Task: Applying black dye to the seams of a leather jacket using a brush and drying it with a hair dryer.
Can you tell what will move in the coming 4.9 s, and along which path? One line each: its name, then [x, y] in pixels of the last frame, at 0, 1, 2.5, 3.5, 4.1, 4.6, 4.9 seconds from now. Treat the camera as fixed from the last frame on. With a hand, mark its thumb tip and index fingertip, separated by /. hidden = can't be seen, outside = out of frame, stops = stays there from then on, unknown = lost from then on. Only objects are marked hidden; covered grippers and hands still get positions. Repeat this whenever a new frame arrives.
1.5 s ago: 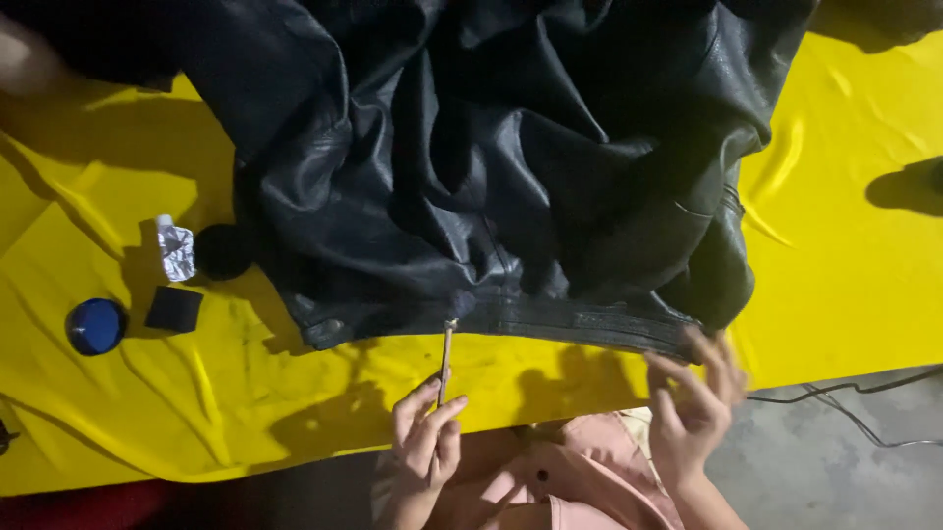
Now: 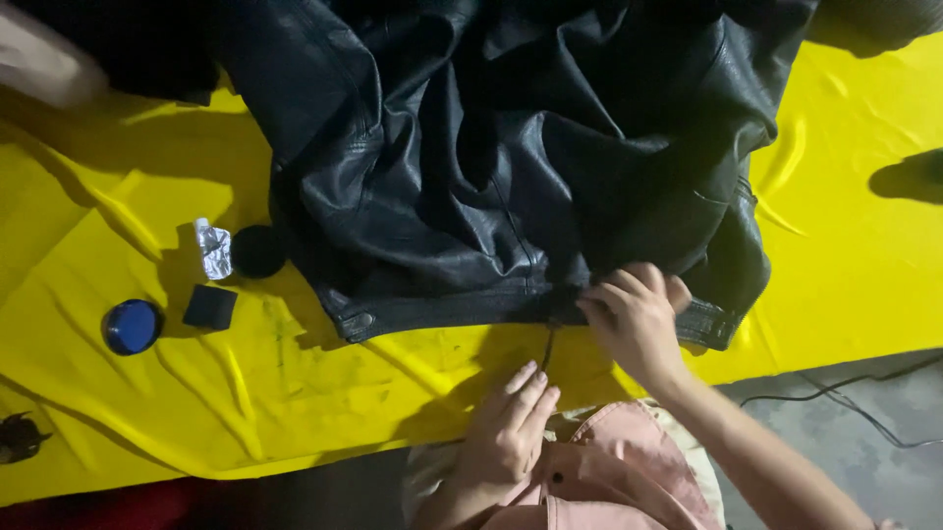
wooden-handled dye brush: [548, 350] [592, 348] [554, 323] [571, 319] [568, 334] [582, 310] [589, 328]
left hand: [545, 410]/[556, 390] [593, 420]/[599, 397] [541, 392]/[554, 367] [575, 367]/[580, 357] [562, 395]/[572, 375] [589, 367]/[594, 349] [598, 382]/[597, 363]
right hand: [591, 303]/[583, 304] [606, 349]/[605, 324] [603, 312]/[597, 303] [601, 289]/[597, 289] [615, 302]/[607, 300] [613, 296]/[608, 297] [614, 294]/[609, 294]

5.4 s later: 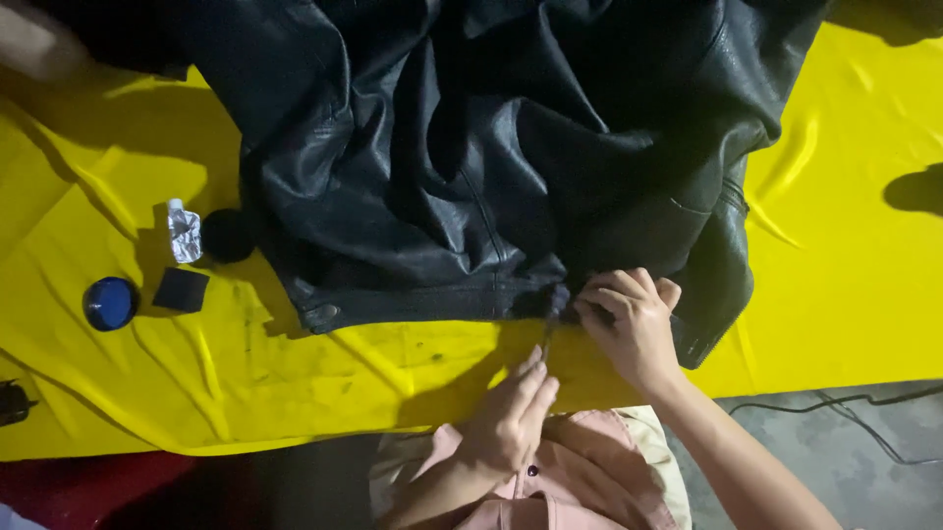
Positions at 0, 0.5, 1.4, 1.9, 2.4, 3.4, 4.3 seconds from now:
wooden-handled dye brush: [547, 337] [551, 338] [592, 373] [582, 359] [568, 344] [451, 345] [423, 352]
left hand: [547, 390]/[553, 375] [559, 397]/[553, 372] [570, 446]/[584, 416] [576, 422]/[585, 409] [558, 403]/[572, 387] [420, 388]/[432, 371] [396, 387]/[408, 376]
right hand: [583, 299]/[576, 301] [582, 297]/[576, 299] [741, 364]/[782, 351] [710, 342]/[764, 329] [714, 344]/[758, 331] [703, 345]/[738, 332] [691, 355]/[720, 342]

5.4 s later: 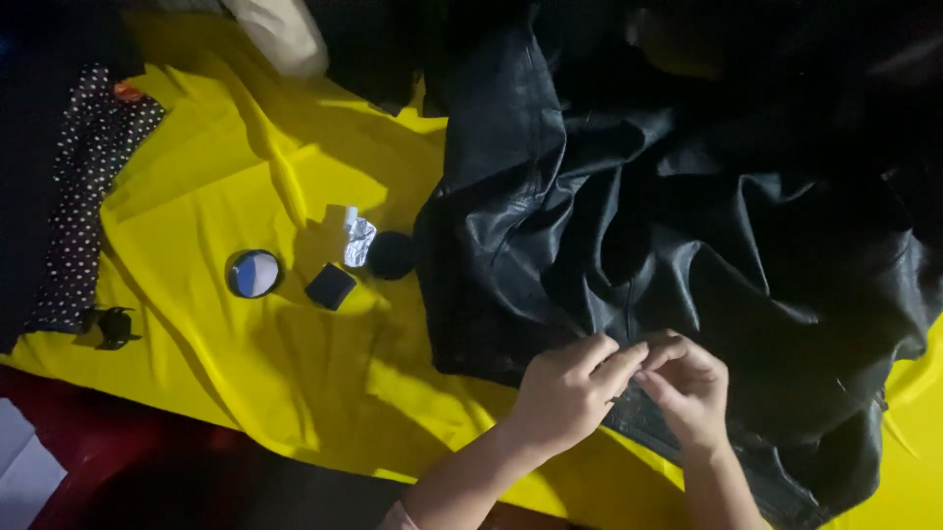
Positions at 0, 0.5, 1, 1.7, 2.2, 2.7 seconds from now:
wooden-handled dye brush: [626, 380] [623, 387] [615, 367] [373, 290] [389, 279] [564, 415]
left hand: [636, 367]/[645, 347] [625, 380]/[650, 342] [623, 360]/[638, 325] [363, 305]/[367, 295] [389, 304]/[394, 294] [545, 498]/[563, 479]
right hand: [637, 374]/[642, 372] [637, 390]/[648, 391] [632, 374]/[634, 370] [690, 353]/[674, 367] [689, 346]/[678, 355] [816, 444]/[798, 436]

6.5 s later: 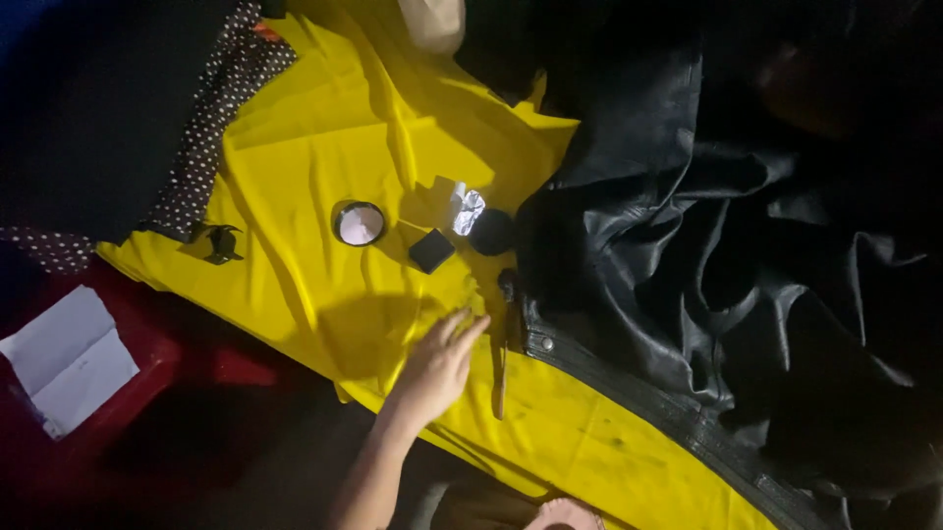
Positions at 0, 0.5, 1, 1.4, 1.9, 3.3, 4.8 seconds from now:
black square sponge: [430, 250] [429, 247] [565, 265] outside outside [675, 410] [451, 295]
left hand: [465, 352]/[489, 313] [448, 257]/[443, 229] [602, 299]/[606, 272] outside outside [712, 442]/[725, 437] [475, 324]/[488, 300]

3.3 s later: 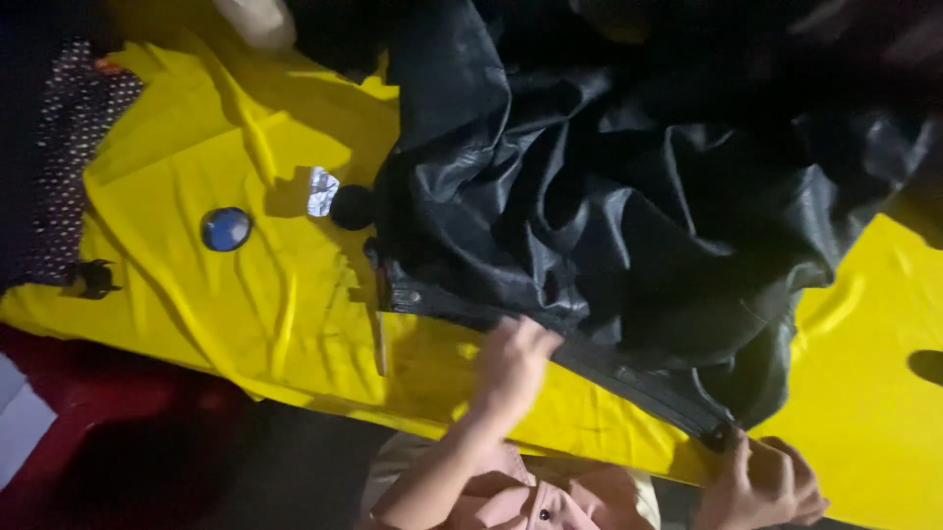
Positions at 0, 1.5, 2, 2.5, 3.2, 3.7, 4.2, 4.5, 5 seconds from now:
black square sponge: [530, 327] [315, 273] [307, 280] stops
light blue hair dryer: outside outside outside [926, 441] [842, 505] [831, 500] [715, 419] [643, 379] [792, 443]
left hand: [548, 345]/[560, 338] [330, 293]/[335, 268] [299, 304]/[269, 275] [295, 316]/[245, 293] [299, 314]/[265, 290] [301, 313]/[270, 288] [302, 312]/[271, 289] [299, 309]/[265, 283] [301, 310]/[272, 287]
right hand: [741, 429]/[746, 445] outside unknown

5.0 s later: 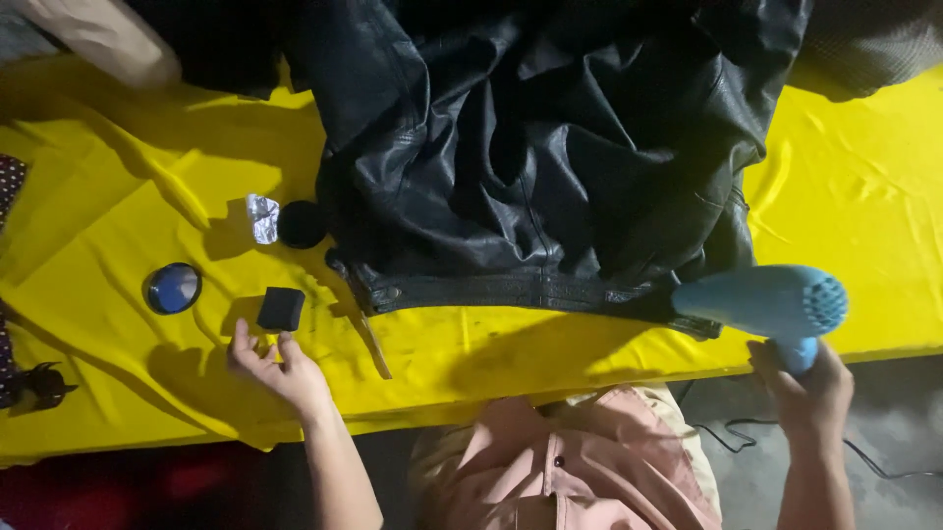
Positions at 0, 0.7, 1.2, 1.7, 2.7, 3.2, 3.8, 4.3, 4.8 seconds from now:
light blue hair dryer: [772, 302] [764, 312] [668, 288] [816, 320] [745, 308] [649, 287] [665, 282] [744, 301] [819, 322]
left hand: [285, 336]/[247, 322] [286, 340]/[247, 323] [285, 336]/[242, 320] [288, 334]/[253, 319] [290, 336]/[254, 319] [564, 327]/[549, 285] [495, 321]/[470, 282] stops
right hand: [753, 346]/[771, 345] [751, 358]/[770, 354] [661, 329]/[688, 326] [793, 357]/[810, 362] [740, 347]/[756, 343] [642, 329]/[671, 320] [650, 325]/[683, 322] [737, 346]/[760, 345] [799, 366]/[820, 382]

